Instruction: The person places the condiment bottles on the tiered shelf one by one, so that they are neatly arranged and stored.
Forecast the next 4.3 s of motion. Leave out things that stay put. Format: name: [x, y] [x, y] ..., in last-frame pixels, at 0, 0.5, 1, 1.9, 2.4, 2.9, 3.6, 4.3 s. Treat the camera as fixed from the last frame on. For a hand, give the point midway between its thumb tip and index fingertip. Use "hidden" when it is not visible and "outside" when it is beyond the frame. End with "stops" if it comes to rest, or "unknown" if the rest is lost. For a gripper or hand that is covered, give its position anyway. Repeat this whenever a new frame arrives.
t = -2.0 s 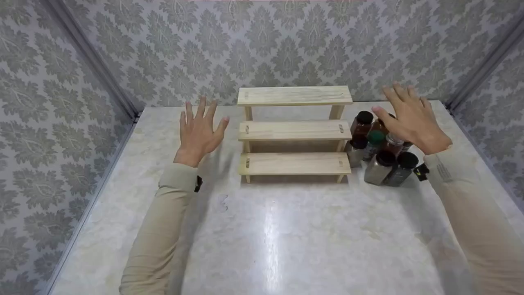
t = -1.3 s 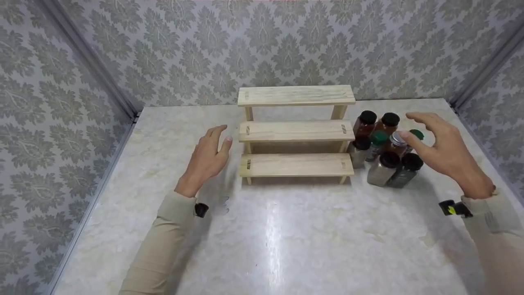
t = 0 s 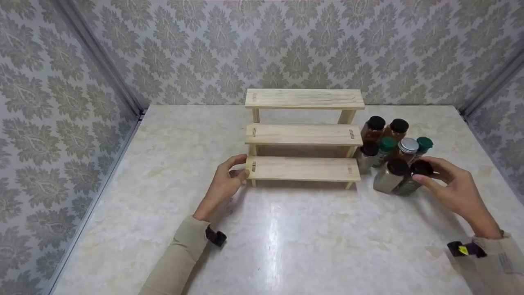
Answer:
black-capped jar of dark green herbs: [413, 179] [430, 162] [407, 126] [303, 84] [276, 79] [268, 80] stops
right hand: [413, 166] [427, 147] [404, 110] [295, 69] [267, 63] [257, 65] [296, 69] [362, 118]

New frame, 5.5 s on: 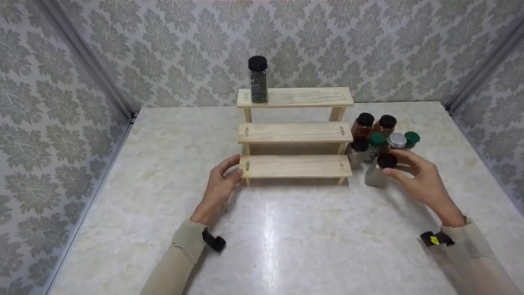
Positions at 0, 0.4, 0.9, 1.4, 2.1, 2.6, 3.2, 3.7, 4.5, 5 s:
black-capped jar of beige powder: [380, 170] [381, 170] [380, 171] [379, 159] [356, 118] [324, 94] [293, 82] [285, 80] stops
right hand: [383, 159] [381, 161] [381, 160] [380, 148] [356, 104] [321, 79] [286, 67] [279, 64] [297, 66] [343, 85]

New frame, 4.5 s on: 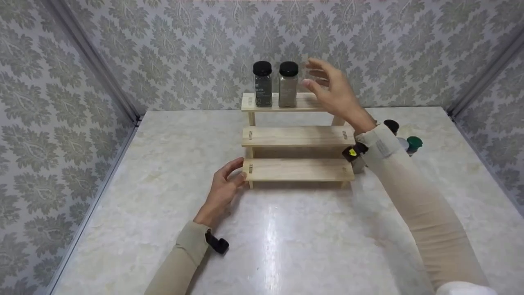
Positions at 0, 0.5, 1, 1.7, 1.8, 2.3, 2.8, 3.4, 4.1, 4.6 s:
green-capped bottle of red spice: [413, 145] [413, 145] [413, 145] [413, 145] [412, 149] [413, 147] [423, 130] [406, 100] [362, 85] [331, 80]
right hand: [301, 71] [346, 90] [392, 110] [407, 137] [406, 138] [408, 137] [420, 117] [406, 86] [359, 70] [327, 66]

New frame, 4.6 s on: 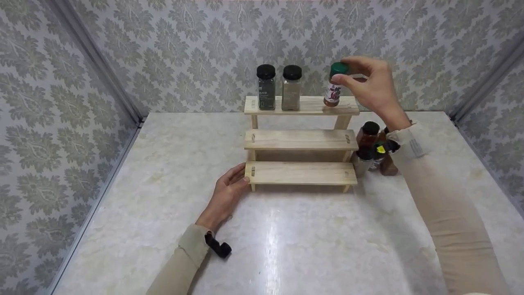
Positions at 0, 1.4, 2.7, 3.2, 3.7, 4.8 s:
green-capped bottle of red spice: [335, 84] [320, 88] stops
silver-capped jar of brown powder: [389, 166] [389, 166] [389, 166] [389, 166] [397, 160] [409, 143]
right hand: [331, 70] [319, 70] [385, 117] [394, 140] [395, 149] [403, 130]

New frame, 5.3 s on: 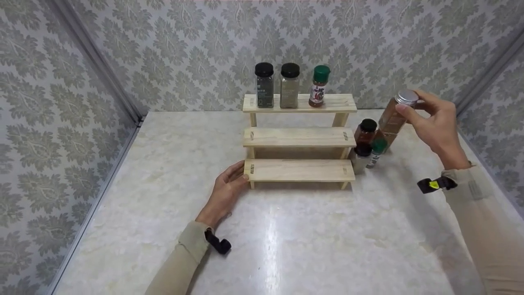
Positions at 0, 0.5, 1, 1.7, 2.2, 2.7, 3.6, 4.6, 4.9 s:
silver-capped jar of brown powder: [397, 112] [372, 94] [349, 88] [339, 86] stops
green-capped bottle with white label: [376, 153] [376, 153] [376, 153] [376, 153] [376, 153] [376, 153] [376, 153] [376, 149] [384, 141]
right hand: [396, 98] [368, 79] [344, 73] [334, 72] [351, 82] [368, 110] [373, 141] [374, 142] [382, 132]

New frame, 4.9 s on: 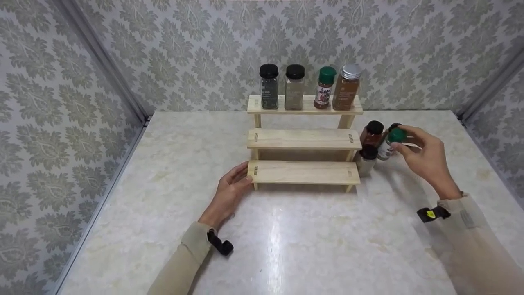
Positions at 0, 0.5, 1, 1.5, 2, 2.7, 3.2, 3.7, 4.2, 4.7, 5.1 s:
green-capped bottle with white label: [391, 144] [397, 136] [371, 121] [318, 112] [284, 119] [271, 124] stops
right hand: [389, 135] [395, 121] [370, 108] [316, 99] [278, 107] [265, 113] [286, 113] [339, 124] [360, 145] [360, 151] [361, 149]

